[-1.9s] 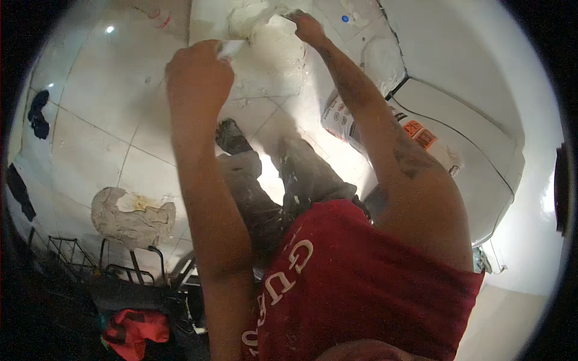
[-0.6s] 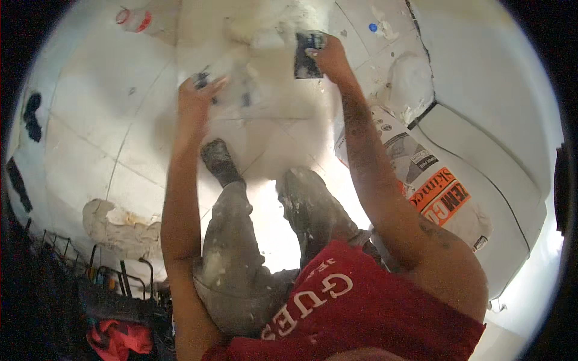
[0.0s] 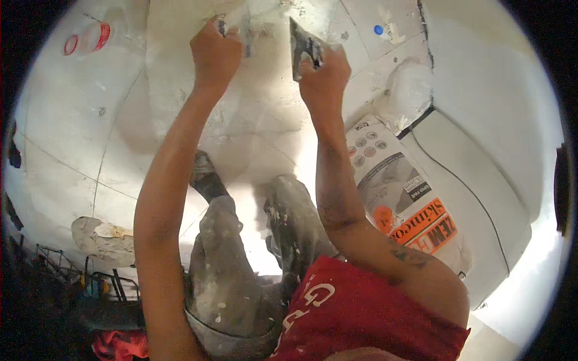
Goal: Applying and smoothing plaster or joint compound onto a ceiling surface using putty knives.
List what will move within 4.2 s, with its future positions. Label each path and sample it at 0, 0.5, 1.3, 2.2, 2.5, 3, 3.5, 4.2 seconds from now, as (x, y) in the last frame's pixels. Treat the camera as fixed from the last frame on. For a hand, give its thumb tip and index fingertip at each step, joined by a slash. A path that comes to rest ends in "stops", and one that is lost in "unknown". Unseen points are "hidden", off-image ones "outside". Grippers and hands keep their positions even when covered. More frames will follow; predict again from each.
light grey metal putty knife: (237, 31) (234, 61) (171, 113) stops
black putty knife: (304, 50) (272, 38) (275, 46) (291, 50) (294, 45) (295, 41) (270, 38) (258, 40)
clear plastic bottle with red label: (90, 39) (90, 39) (90, 39) (154, 7) (223, 3) (230, 9) (76, 54) (57, 68)
left hand: (233, 28)/(227, 21) (230, 59)/(214, 48) (160, 102)/(152, 96) (156, 15)/outside (198, 0)/outside (209, 4)/outside (95, 39)/(73, 49) (108, 103)/(86, 109)
right hand: (303, 56)/(307, 42) (284, 48)/(280, 25) (292, 53)/(277, 40) (308, 62)/(295, 44) (308, 62)/(293, 39) (305, 59)/(298, 36) (283, 52)/(272, 33) (275, 59)/(263, 45)

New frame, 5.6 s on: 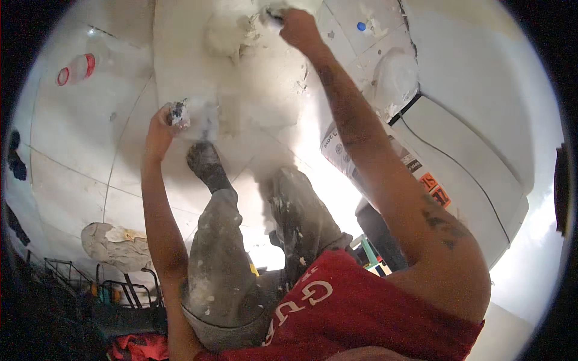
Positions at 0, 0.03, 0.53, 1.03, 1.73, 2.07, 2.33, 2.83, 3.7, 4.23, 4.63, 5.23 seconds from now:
light grey metal putty knife: (196, 117) (197, 117) (214, 79) (238, 33) (183, 95) (179, 96) (182, 94) (180, 100) (184, 104) (186, 103) (188, 104) (191, 107)
black putty knife: (275, 15) (271, 19) (289, 42) (264, 36) (255, 62) (256, 33) (250, 19) (271, 12) (259, 51) (262, 15) (271, 19) outside
left hand: (186, 121)/(181, 114) (189, 120)/(185, 113) (214, 85)/(205, 72) (233, 23)/(221, 12) (179, 95)/(171, 88) (176, 98)/(168, 91) (180, 95)/(170, 87) (177, 105)/(167, 98) (180, 105)/(175, 100) (179, 106)/(173, 97) (188, 105)/(178, 96) (187, 107)/(178, 91)
right hand: (288, 27)/(281, 17) (286, 34)/(278, 22) (291, 51)/(281, 33) (274, 50)/(268, 27) (250, 80)/(247, 69) (258, 39)/(253, 28) outside (287, 6)/outside (280, 54)/(255, 46) (281, 31)/(264, 20) (285, 35)/(268, 25) (276, 8)/(262, 1)

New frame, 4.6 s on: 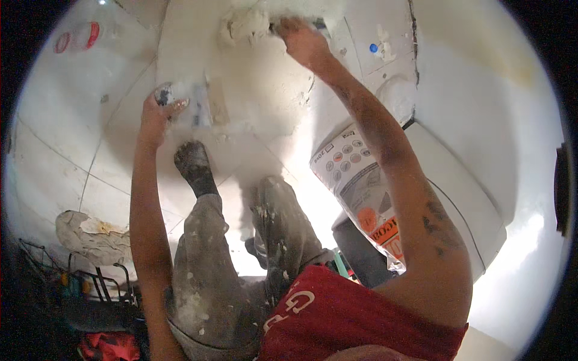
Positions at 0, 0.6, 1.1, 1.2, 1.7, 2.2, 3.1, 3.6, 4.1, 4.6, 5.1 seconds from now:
light grey metal putty knife: (188, 103) (190, 107) (195, 106) (196, 106) (194, 103) (191, 103) (201, 91) (211, 76) (251, 58) (242, 59) (238, 42)
black putty knife: (287, 26) (279, 4) (274, 6) (277, 22) (298, 27) (284, 23) (300, 19) (316, 44) (317, 60) (326, 51) (290, 87)
left hand: (185, 103)/(175, 91) (184, 104)/(176, 86) (192, 105)/(187, 90) (190, 103)/(186, 88) (184, 102)/(181, 93) (185, 100)/(174, 91) (193, 87)/(189, 74) (199, 80)/(195, 63) (239, 51)/(243, 33) (220, 68)/(217, 55) (215, 42)/(213, 41)
right hand: (297, 45)/(282, 32) (294, 16)/(282, 6) (286, 19)/(280, 9) (288, 30)/(278, 22) (293, 44)/(289, 27) (297, 42)/(285, 24) (305, 29)/(293, 20) (318, 55)/(310, 38) (313, 80)/(312, 53) (319, 79)/(330, 53) (292, 100)/(284, 80)

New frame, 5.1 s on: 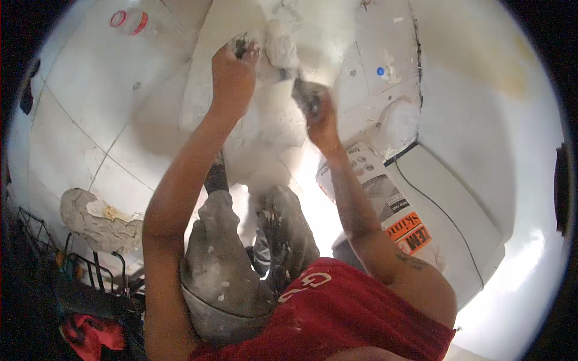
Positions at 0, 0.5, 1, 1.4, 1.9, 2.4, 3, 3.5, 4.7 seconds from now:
light grey metal putty knife: (271, 52) (274, 53) (235, 79) (226, 80) (227, 86) (224, 92) (234, 86) (222, 97) (221, 110)
black putty knife: (308, 97) (288, 59) (307, 44) (302, 35) (296, 38) (328, 19) (309, 34) (293, 43) (297, 34)
left hand: (253, 49)/(250, 49) (276, 50)/(269, 53) (226, 72)/(227, 73) (215, 72)/(214, 74) (212, 79)/(211, 79) (212, 90)/(211, 80) (225, 76)/(225, 73) (214, 86)/(214, 83) (209, 106)/(205, 104)
right hand: (309, 109)/(304, 91) (299, 77)/(301, 60) (312, 64)/(308, 46) (313, 55)/(303, 43) (309, 46)/(298, 35) (341, 29)/(322, 13) (320, 40)/(305, 31) (300, 51)/(290, 42) (307, 32)/(293, 27)

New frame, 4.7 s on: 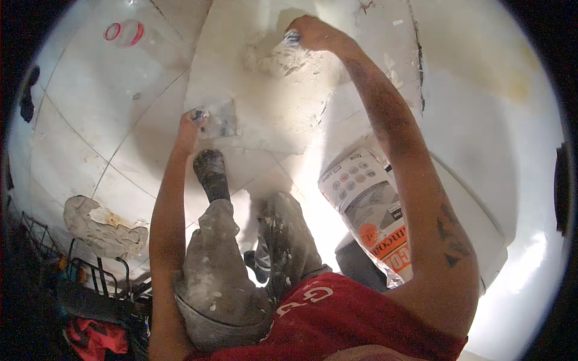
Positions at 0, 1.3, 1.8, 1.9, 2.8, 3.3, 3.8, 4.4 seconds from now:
light grey metal putty knife: (217, 119) (220, 113) (221, 118) (222, 119) (283, 66) (290, 71) (277, 77) (263, 55)
black putty knife: (292, 38) (290, 26) (291, 19) (296, 11) (376, 63) (368, 94) (320, 86) (328, 86)
left hand: (204, 116)/(201, 113) (207, 111)/(207, 106) (209, 113)/(208, 111) (208, 114)/(207, 112) (257, 87)/(266, 61) (280, 69)/(279, 61) (271, 87)/(272, 68) (247, 54)/(245, 51)
right hand: (302, 36)/(288, 31) (300, 31)/(289, 22) (295, 29)/(285, 23) (297, 21)/(286, 14) (378, 82)/(395, 66) (351, 112)/(362, 96) (303, 105)/(307, 86) (330, 92)/(340, 77)

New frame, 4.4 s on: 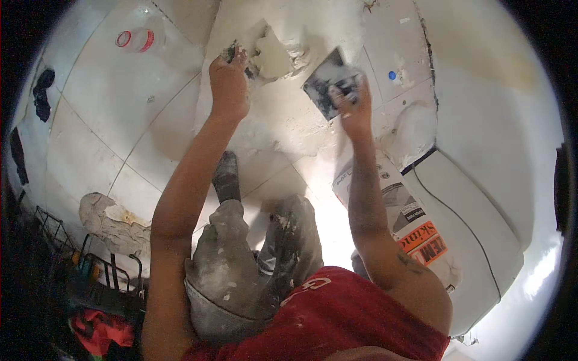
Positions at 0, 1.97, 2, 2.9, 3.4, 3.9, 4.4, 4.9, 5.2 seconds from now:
light grey metal putty knife: (264, 56) (255, 104) (254, 105) (272, 126) (261, 95) (267, 119) (241, 96) (282, 71) (270, 70)
black putty knife: (331, 83) (318, 76) (319, 80) (316, 135) (346, 116) (330, 157) (304, 121) (303, 78) (315, 83)
left hand: (248, 56)/(247, 54) (240, 106)/(242, 98) (241, 108)/(241, 98) (265, 115)/(273, 107) (253, 96)/(254, 81) (250, 128)/(258, 103) (227, 96)/(224, 92) (275, 74)/(268, 76) (260, 73)/(248, 55)
right hand: (332, 89)/(341, 73) (322, 89)/(320, 69) (323, 89)/(323, 69) (312, 112)/(314, 97) (344, 126)/(360, 115) (342, 179)/(344, 179) (317, 129)/(319, 117) (303, 83)/(308, 70) (317, 91)/(329, 76)

